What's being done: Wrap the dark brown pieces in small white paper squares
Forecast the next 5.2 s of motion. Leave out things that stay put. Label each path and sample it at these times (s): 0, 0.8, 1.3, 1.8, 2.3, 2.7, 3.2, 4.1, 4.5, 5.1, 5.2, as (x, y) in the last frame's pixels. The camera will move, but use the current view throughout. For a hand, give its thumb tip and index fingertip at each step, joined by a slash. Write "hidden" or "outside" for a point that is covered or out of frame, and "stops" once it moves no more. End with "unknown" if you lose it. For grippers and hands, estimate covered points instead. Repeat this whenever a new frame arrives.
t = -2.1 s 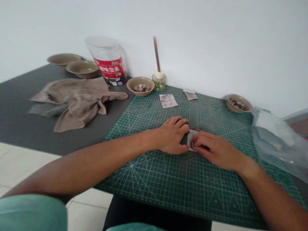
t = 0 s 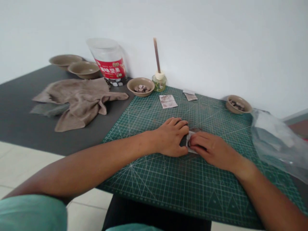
small dark brown piece: (190, 143) (191, 141) (188, 137) (195, 138) (194, 149) (193, 148) (193, 137) (196, 144) (195, 150) (191, 139) (197, 136)
right hand: (196, 148)/(193, 150) (194, 144)/(192, 146) (193, 142)/(191, 144) (197, 143)/(196, 145) (197, 150)/(196, 152) (196, 148)/(195, 150) (198, 141)/(196, 143) (198, 145)/(197, 147) (197, 150)/(197, 152) (196, 141)/(195, 144) (198, 139)/(198, 141)

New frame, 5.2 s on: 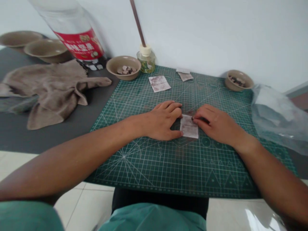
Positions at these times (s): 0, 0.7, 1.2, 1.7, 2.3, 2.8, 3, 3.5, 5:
small dark brown piece: (193, 119) (189, 121) (188, 129) (186, 125) (190, 131) (184, 128) (193, 120) (190, 130) (193, 129)
right hand: (194, 122)/(194, 124) (191, 126)/(191, 126) (191, 129)/(191, 130) (192, 128)/(191, 129) (192, 133)/(191, 134) (189, 131)/(187, 132) (195, 124)/(195, 126) (192, 132)/(192, 134) (194, 130)/(195, 131)

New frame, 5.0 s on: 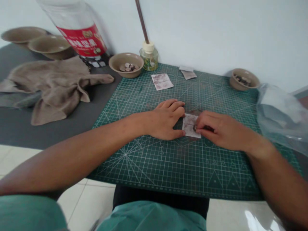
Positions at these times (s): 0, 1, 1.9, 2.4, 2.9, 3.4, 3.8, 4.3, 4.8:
small dark brown piece: (195, 128) (193, 120) (190, 131) (189, 117) (193, 118) (192, 115) (194, 118) (193, 129) (188, 120)
right hand: (196, 129)/(197, 130) (195, 127)/(195, 128) (195, 130)/(194, 133) (195, 123)/(194, 125) (196, 120)/(196, 123) (196, 121)/(195, 123) (195, 123)/(196, 125) (194, 128)/(195, 132) (195, 123)/(194, 124)

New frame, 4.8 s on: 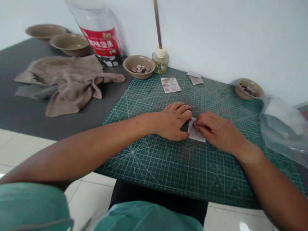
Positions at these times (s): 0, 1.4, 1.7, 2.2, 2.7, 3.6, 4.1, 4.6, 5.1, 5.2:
small dark brown piece: (194, 125) (192, 130) (196, 136) (197, 121) (199, 135) (197, 120) (198, 136) (196, 126) (202, 132) (193, 136)
right hand: (202, 128)/(200, 130) (200, 132)/(198, 135) (201, 136)/(200, 139) (202, 129)/(201, 129) (200, 136)/(200, 139) (202, 127)/(200, 129) (201, 136)/(200, 137) (202, 131)/(202, 133) (202, 136)/(202, 138) (199, 136)/(199, 138)

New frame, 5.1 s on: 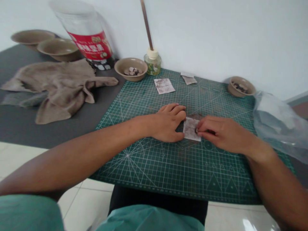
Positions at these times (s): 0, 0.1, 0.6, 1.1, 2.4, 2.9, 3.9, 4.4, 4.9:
small dark brown piece: (197, 130) (188, 134) (195, 120) (188, 137) (196, 123) (193, 121) (189, 124) (205, 115) (204, 115)
left hand: (183, 136)/(184, 120) (183, 136)/(183, 120) (183, 135)/(183, 120) (183, 137)/(183, 121) (183, 134)/(183, 121) (183, 135)/(183, 120) (183, 135)/(183, 120) (206, 124)/(204, 111) (204, 121)/(208, 113)
right hand: (197, 134)/(197, 136) (194, 134)/(194, 136) (197, 128)/(197, 129) (193, 136)/(193, 139) (196, 128)/(198, 130) (197, 125)/(198, 127) (195, 128)/(193, 130) (211, 115)/(212, 117) (212, 114)/(208, 120)

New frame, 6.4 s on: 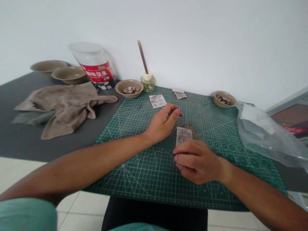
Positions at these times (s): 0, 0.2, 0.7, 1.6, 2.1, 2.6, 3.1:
small dark brown piece: (175, 156) (176, 151) (180, 140) (189, 129) (190, 130) (197, 127) (198, 126)
left hand: (178, 111)/(181, 114) (180, 113)/(182, 116) (181, 116)/(184, 117) (190, 135)/(196, 126) (191, 137)/(196, 128) (179, 125)/(188, 127) (186, 126)/(178, 129)
right hand: (179, 166)/(175, 166) (176, 168)/(172, 168) (182, 145)/(179, 141) (195, 128)/(193, 129) (195, 130)/(194, 130) (202, 124)/(199, 126) (202, 126)/(199, 126)

